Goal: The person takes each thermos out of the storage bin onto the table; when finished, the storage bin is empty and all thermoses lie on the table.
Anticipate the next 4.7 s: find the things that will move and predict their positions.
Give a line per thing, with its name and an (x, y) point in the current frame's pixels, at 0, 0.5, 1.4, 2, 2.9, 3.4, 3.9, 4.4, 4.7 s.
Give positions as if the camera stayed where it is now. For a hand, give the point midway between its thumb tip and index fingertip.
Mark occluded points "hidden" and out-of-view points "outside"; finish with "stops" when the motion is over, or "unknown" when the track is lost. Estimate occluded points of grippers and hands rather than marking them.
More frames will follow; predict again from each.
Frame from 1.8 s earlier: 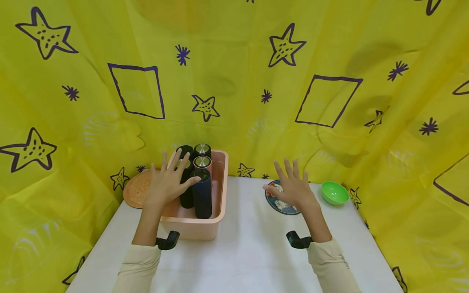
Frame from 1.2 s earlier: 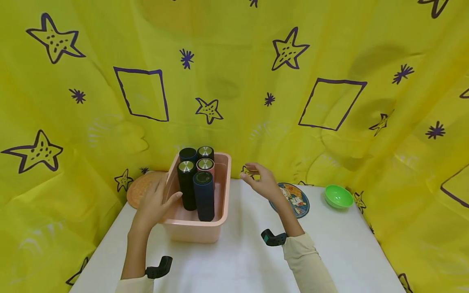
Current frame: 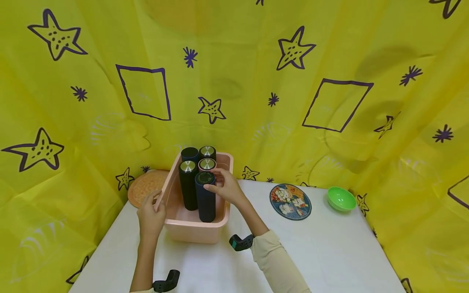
navy blue thermos: (206, 198) (206, 197) (208, 199) (207, 200) (206, 199) (210, 184) (226, 167) (247, 168) (251, 180)
right hand: (211, 179) (210, 179) (209, 184) (208, 188) (206, 186) (211, 167) (230, 147) (252, 149) (256, 162)

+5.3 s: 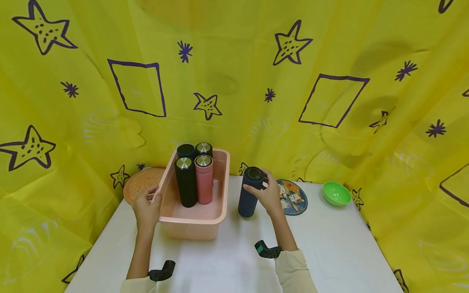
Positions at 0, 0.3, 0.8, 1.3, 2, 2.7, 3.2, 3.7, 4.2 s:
right hand: (255, 177) (255, 182) (256, 183) (256, 182) (256, 180) (246, 154) (224, 147) (215, 154) (212, 162)

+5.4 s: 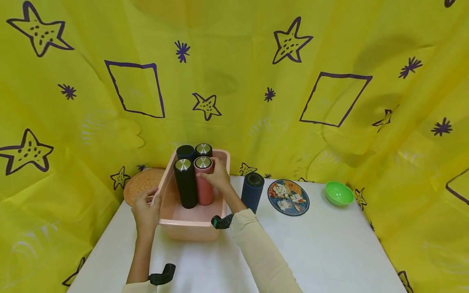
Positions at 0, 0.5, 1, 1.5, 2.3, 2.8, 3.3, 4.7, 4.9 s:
pink thermos with steel cap: (204, 181) (205, 183) (206, 183) (207, 183) (207, 185) (208, 181) (210, 170) (269, 142) (276, 151)
right hand: (207, 166) (208, 167) (208, 169) (208, 171) (208, 170) (211, 161) (215, 149) (280, 123) (287, 131)

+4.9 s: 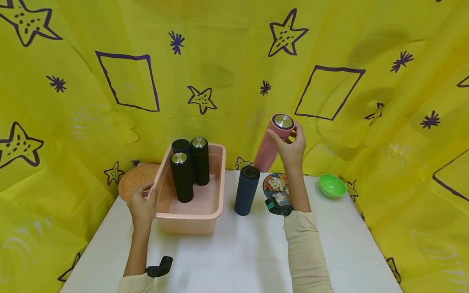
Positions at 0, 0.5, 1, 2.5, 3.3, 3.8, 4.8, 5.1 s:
pink thermos with steel cap: (272, 144) (273, 168) (268, 188) (266, 192) (267, 191) (266, 191) (264, 193) (264, 195)
right hand: (282, 125) (282, 152) (275, 174) (272, 179) (272, 179) (272, 179) (273, 178) (278, 172)

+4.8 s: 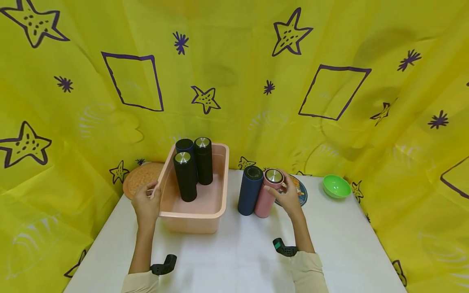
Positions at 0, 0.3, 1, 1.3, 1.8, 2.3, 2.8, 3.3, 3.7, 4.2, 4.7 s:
right hand: (276, 178) (282, 172) (265, 150) (244, 148) (211, 154) (199, 158) (192, 161) (189, 161) (188, 163) stops

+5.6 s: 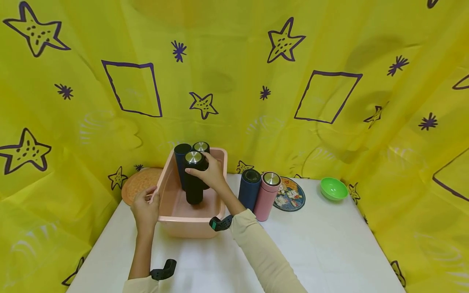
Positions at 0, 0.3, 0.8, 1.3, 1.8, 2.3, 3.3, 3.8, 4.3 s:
black thermos with steel cap: (194, 178) (194, 172) (200, 164) (218, 162) (236, 176) (245, 183) (251, 203) (250, 209) (248, 211)
right hand: (196, 161) (195, 153) (206, 140) (225, 138) (244, 153) (258, 163) (258, 186) (256, 193) (253, 196)

